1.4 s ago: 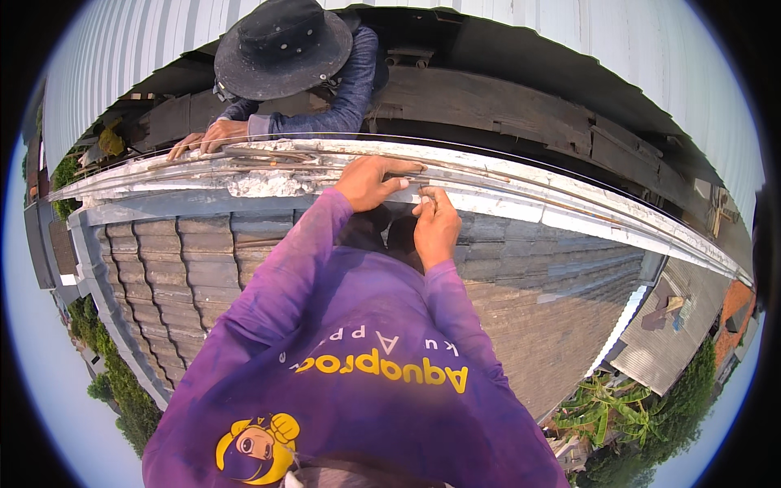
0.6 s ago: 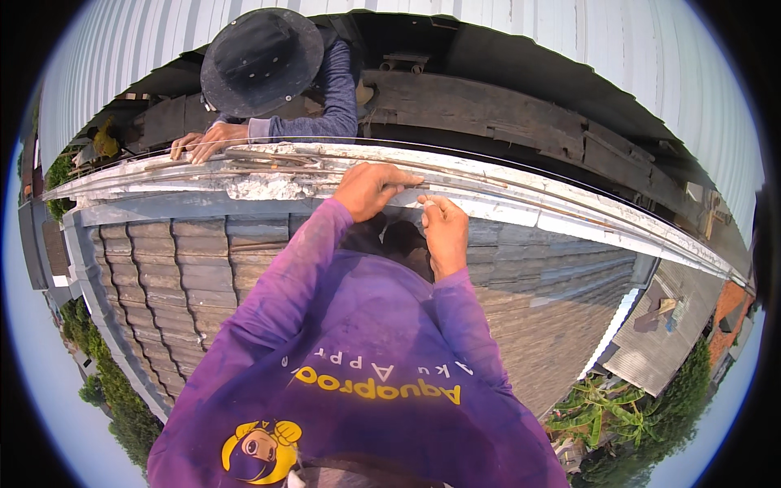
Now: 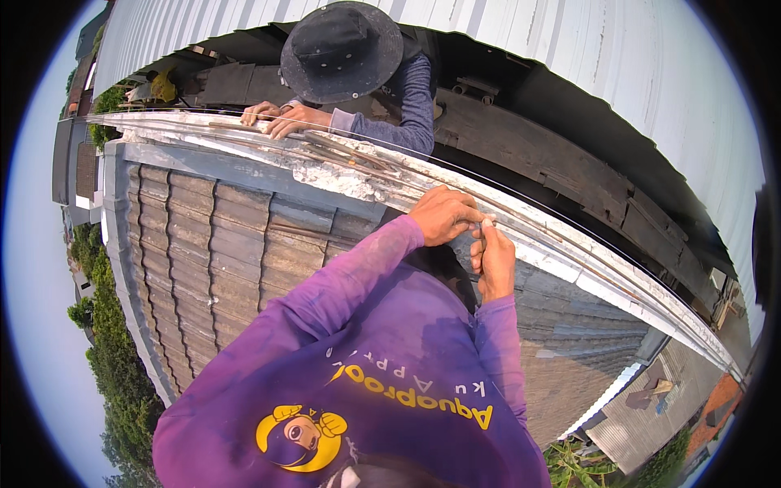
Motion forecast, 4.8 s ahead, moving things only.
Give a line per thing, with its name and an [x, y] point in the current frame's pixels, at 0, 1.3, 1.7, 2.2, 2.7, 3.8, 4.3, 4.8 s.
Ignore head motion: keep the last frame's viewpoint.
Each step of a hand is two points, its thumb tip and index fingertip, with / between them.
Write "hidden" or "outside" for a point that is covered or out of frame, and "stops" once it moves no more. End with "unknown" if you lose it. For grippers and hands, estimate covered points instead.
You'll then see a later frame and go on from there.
left hand: [468, 226]/[491, 218] [481, 218]/[477, 213] [483, 228]/[480, 211] [483, 227]/[482, 211] [483, 236]/[485, 210] [475, 224]/[473, 221] [475, 223]/[473, 217] [455, 223]/[472, 212]
right hand: [493, 221]/[475, 234] [494, 234]/[488, 234] [503, 236]/[505, 231] [495, 226]/[499, 230] [497, 238]/[487, 232] [483, 238]/[476, 240] [447, 229]/[445, 225] [467, 238]/[478, 223]

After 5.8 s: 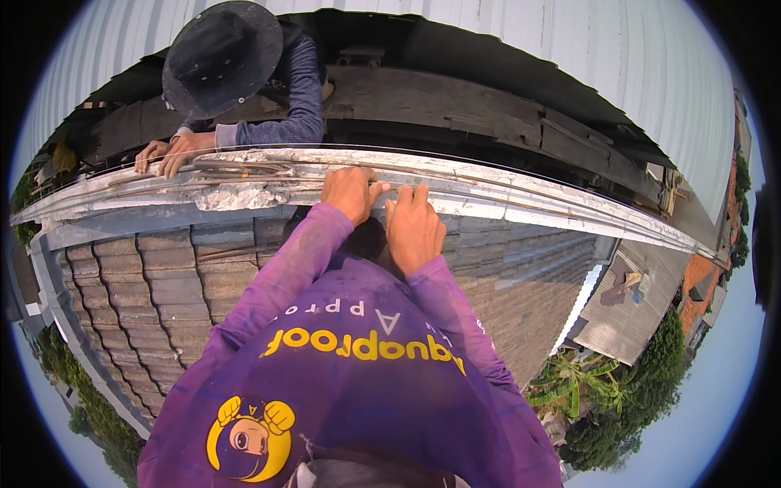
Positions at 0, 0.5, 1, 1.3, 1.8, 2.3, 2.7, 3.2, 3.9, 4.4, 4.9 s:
metal pliers: [244, 168] [244, 168] [244, 168] [244, 168] [244, 168] [244, 168] [233, 165] [180, 145] [423, 318] [402, 312] [427, 309]
left hand: [387, 185]/[372, 182] [386, 185]/[371, 182] [383, 184]/[371, 182] [381, 192]/[367, 183] [384, 192]/[384, 179] [392, 197]/[390, 184] [393, 201]/[391, 190] [396, 200]/[396, 189] [381, 188]/[380, 175] stops
right hand: [390, 204]/[403, 199] [412, 181]/[397, 192] [397, 182]/[385, 188] [398, 183]/[385, 190] [397, 193]/[392, 200] [352, 167]/[356, 166] [251, 169]/[254, 162] [206, 165]/[215, 151] [433, 275]/[419, 289] [403, 301]/[391, 294] [422, 310]/[415, 297]

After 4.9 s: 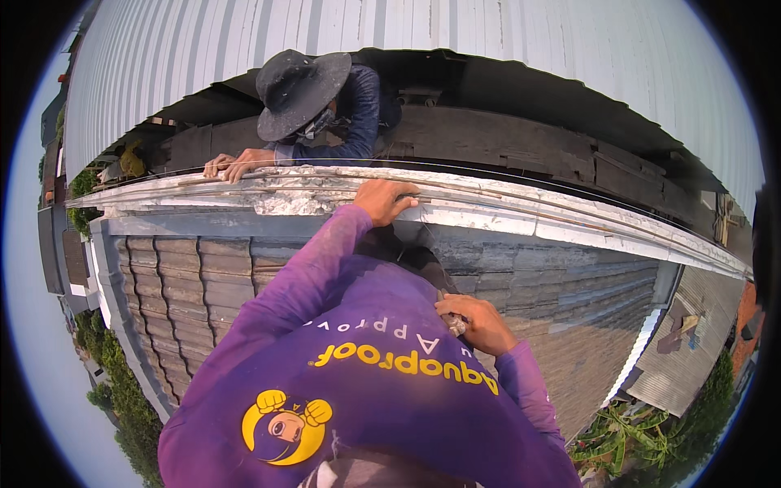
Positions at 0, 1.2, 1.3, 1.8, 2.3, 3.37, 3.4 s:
metal pliers: [451, 318] [448, 227] [449, 227] [452, 228] [443, 228] [421, 236] [419, 236]
right hand: [446, 319]/[441, 306] [461, 257]/[463, 229] [461, 258]/[464, 229] [466, 246]/[470, 237] [454, 254]/[461, 234] [418, 256]/[424, 252] [416, 257]/[422, 253]

